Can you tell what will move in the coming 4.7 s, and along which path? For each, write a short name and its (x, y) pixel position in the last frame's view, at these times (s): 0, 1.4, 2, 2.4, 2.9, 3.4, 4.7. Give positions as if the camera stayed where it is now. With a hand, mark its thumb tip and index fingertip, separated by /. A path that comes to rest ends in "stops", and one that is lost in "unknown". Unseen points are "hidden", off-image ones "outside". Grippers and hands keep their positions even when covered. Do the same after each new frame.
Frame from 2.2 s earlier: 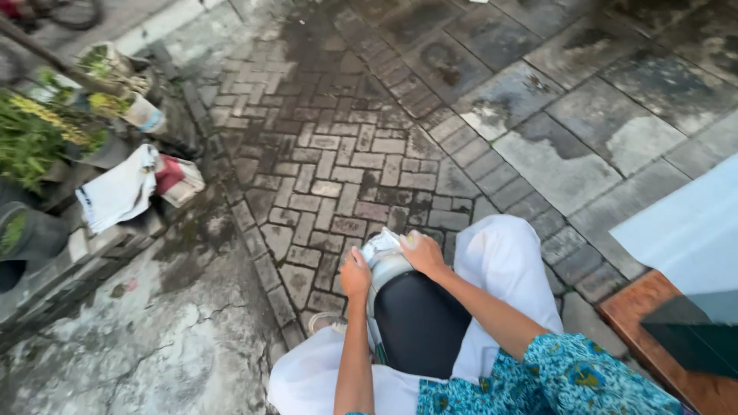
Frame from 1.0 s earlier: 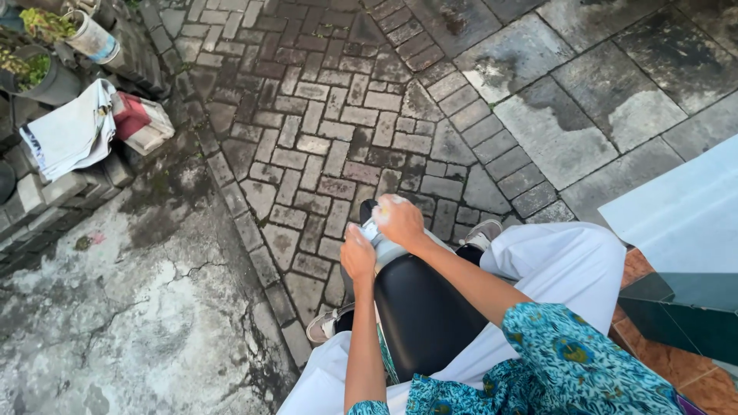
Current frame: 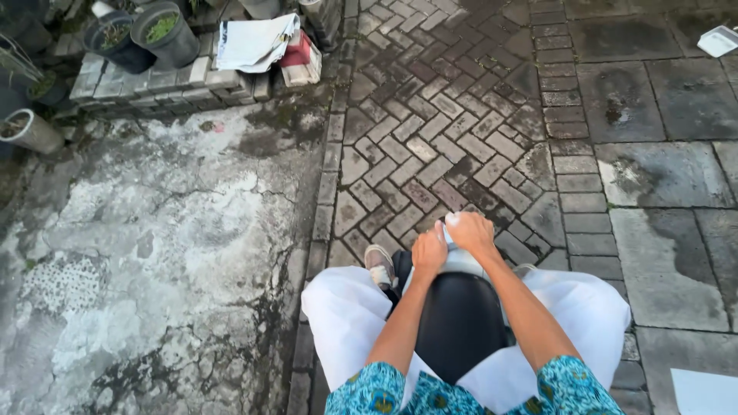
yellow soapy sponge: (453, 219) (483, 214) (474, 226) (480, 231) (485, 232) (484, 234) (496, 248)
left hand: (439, 223)/(439, 239) (428, 233)/(427, 245) (426, 233)/(426, 241) (423, 239)/(423, 254) (425, 239)/(424, 255) (423, 243)/(425, 255) (434, 239)/(428, 252)
right hand: (451, 215)/(456, 225) (491, 203)/(485, 210) (474, 220)/(475, 228) (480, 224)/(482, 235) (482, 224)/(486, 232) (484, 226)/(485, 234) (494, 241)/(492, 245)

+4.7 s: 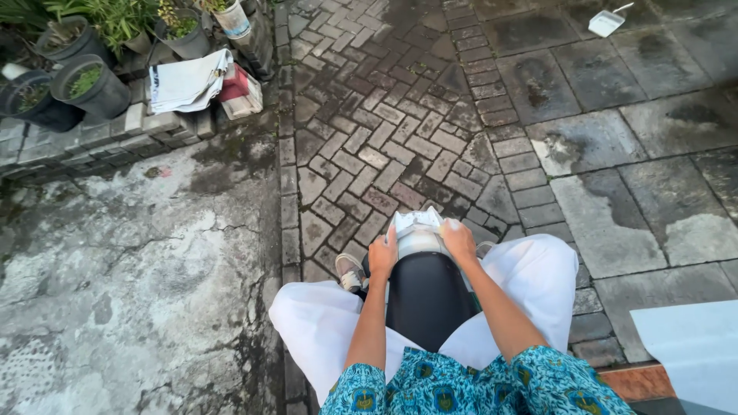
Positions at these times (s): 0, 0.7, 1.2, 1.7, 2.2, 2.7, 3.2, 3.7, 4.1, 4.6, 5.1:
yellow soapy sponge: (450, 225) (446, 222) (460, 231) (415, 215) (388, 206) (377, 208) (383, 197) (386, 201) (406, 195) (413, 179) (393, 204)
left hand: (393, 227)/(390, 242) (375, 238)/(383, 252) (379, 239)/(385, 255) (390, 224)/(389, 234) (380, 214)/(377, 206) (393, 199)/(362, 192) (356, 191)/(394, 175) (352, 202)/(384, 183) (343, 205)/(391, 182) (379, 204)/(378, 198) (382, 208)/(384, 224)
right hand: (447, 218)/(447, 223) (450, 213)/(453, 223) (457, 231)/(458, 231) (408, 211)/(412, 214) (386, 200)/(383, 199) (415, 188)/(376, 198) (408, 180)/(367, 191) (376, 210)/(392, 182) (424, 181)/(389, 179) (405, 186)/(407, 171) (385, 202)/(397, 207)

